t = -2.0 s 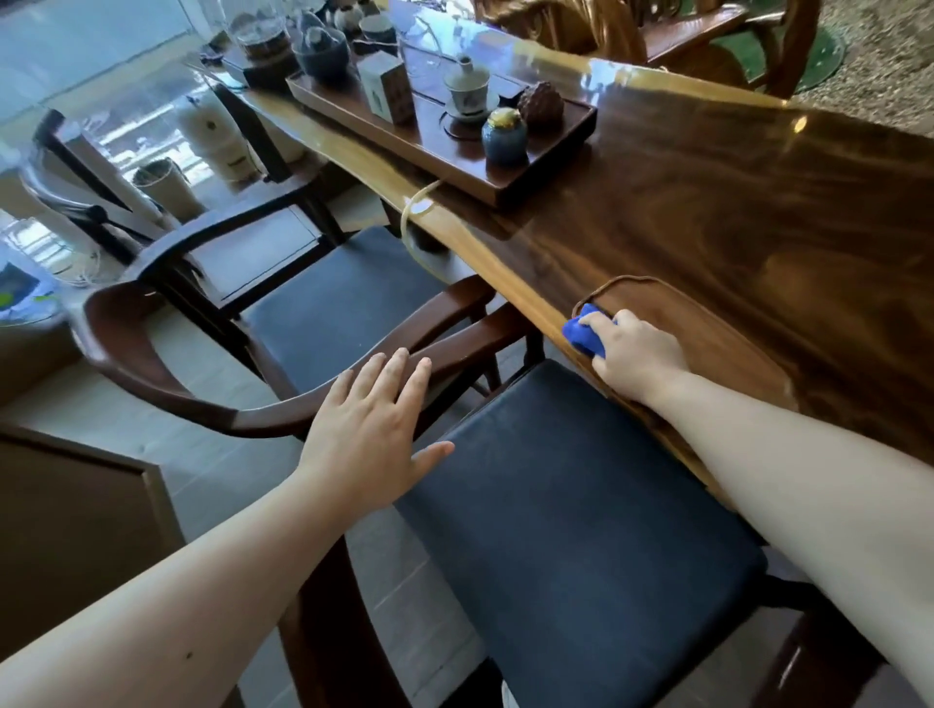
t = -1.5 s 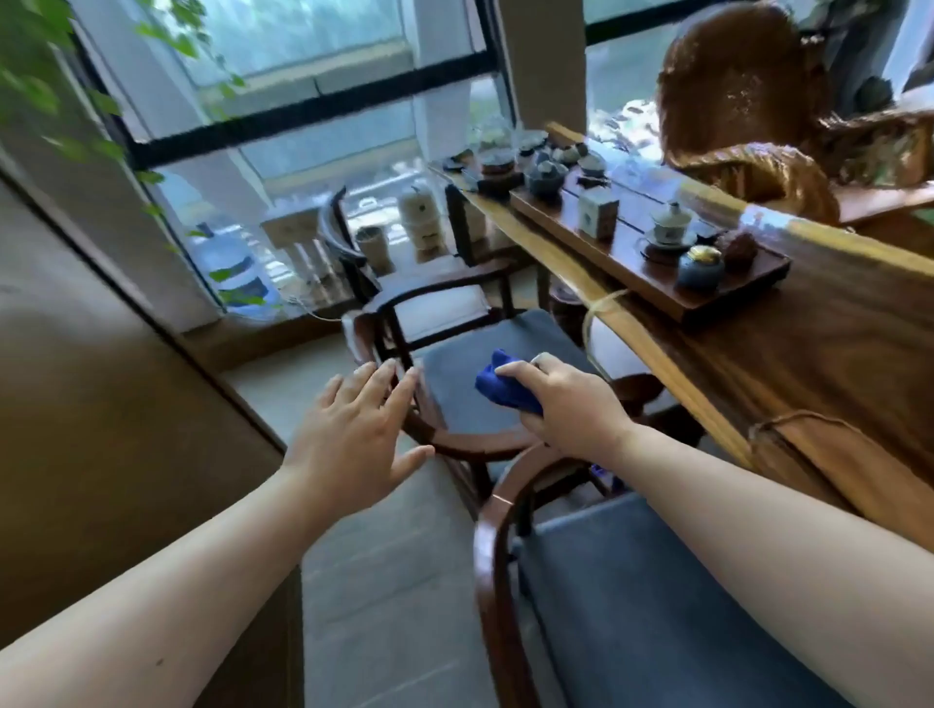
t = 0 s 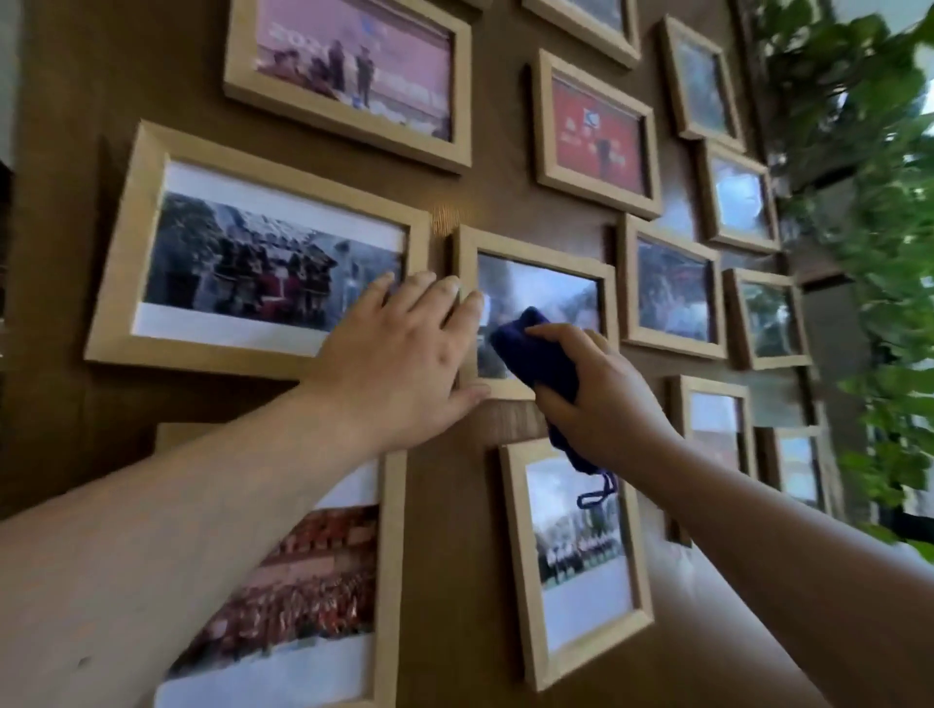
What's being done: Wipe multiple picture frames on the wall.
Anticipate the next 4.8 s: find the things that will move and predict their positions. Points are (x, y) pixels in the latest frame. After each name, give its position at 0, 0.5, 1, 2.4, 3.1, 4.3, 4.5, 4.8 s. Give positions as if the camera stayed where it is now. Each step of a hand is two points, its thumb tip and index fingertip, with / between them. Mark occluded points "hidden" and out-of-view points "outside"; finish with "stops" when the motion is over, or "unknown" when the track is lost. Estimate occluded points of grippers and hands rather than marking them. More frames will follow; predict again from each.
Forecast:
blue rag: (540, 365) (322, 257) (302, 248) (364, 341) (537, 301) (571, 324) (511, 336) (591, 341)
left hand: (495, 379)/(477, 276) (240, 336)/(173, 197) (223, 347)/(137, 210) (231, 359)/(134, 217) (425, 354)/(380, 226) (505, 391)/(476, 273) stops
right hand: (536, 385)/(531, 327) (321, 277)/(308, 202) (316, 282)/(302, 224) (375, 372)/(349, 325) (541, 319)/(527, 264) (576, 329)/(572, 282) (512, 358)/(495, 307) (599, 359)/(590, 320)

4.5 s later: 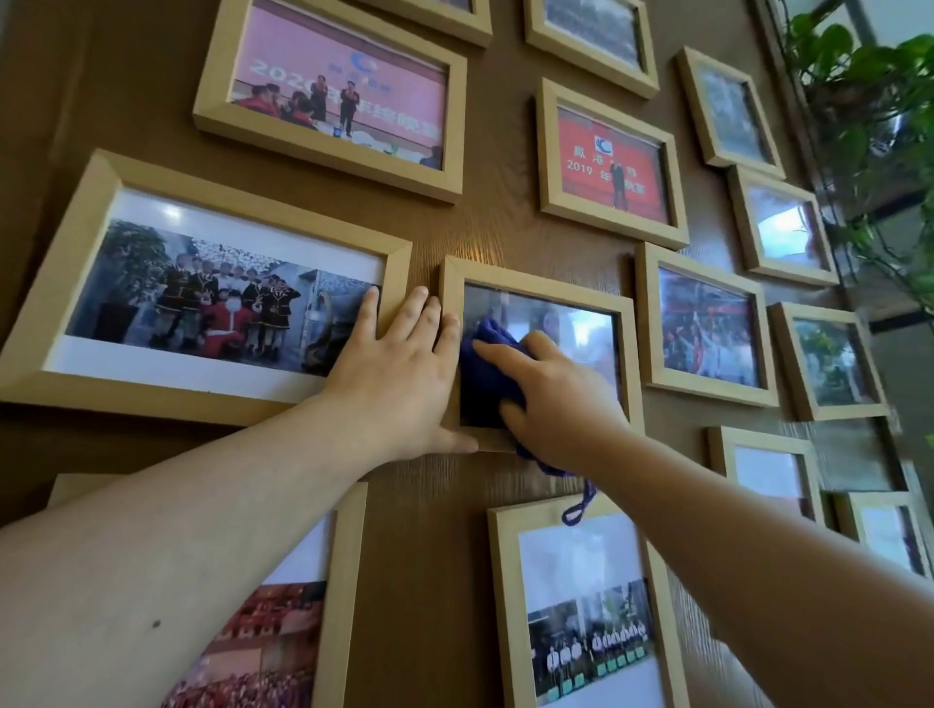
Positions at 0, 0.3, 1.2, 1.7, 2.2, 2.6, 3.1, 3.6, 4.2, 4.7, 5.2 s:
blue rag: (498, 372) (597, 380) (642, 425) (657, 552) (553, 576) (642, 579) (634, 612) (581, 677) outside outside outside
left hand: (486, 433)/(457, 299) (488, 438)/(457, 301) (484, 434)/(456, 300) (560, 614)/(555, 481) (531, 603)/(555, 496) (540, 622)/(553, 495) (536, 635)/(552, 496) (537, 637)/(553, 497) (536, 634)/(551, 497) (536, 636)/(550, 496) outside/(630, 684)
right hand: (499, 399)/(478, 339) (607, 401)/(596, 355) (651, 451)/(632, 400) (654, 574)/(653, 517) (553, 626)/(539, 549) (646, 607)/(632, 544) (648, 657)/(618, 590) outside/(561, 659) outside outside outside

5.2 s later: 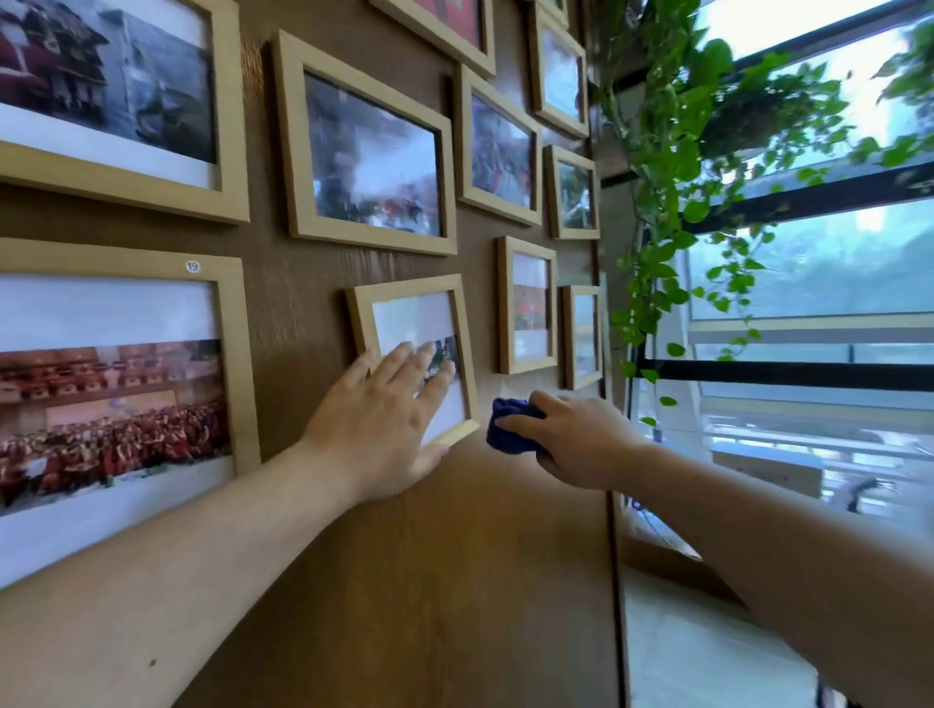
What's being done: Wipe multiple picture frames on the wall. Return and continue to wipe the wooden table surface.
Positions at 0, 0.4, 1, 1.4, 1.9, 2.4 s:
blue rag: (515, 426) (651, 457) outside outside hidden hidden
left hand: (456, 440)/(451, 355) (575, 514)/(570, 422) (891, 634)/(885, 539) outside unknown
right hand: (533, 448)/(500, 413) (677, 485)/(638, 439) outside outside unknown

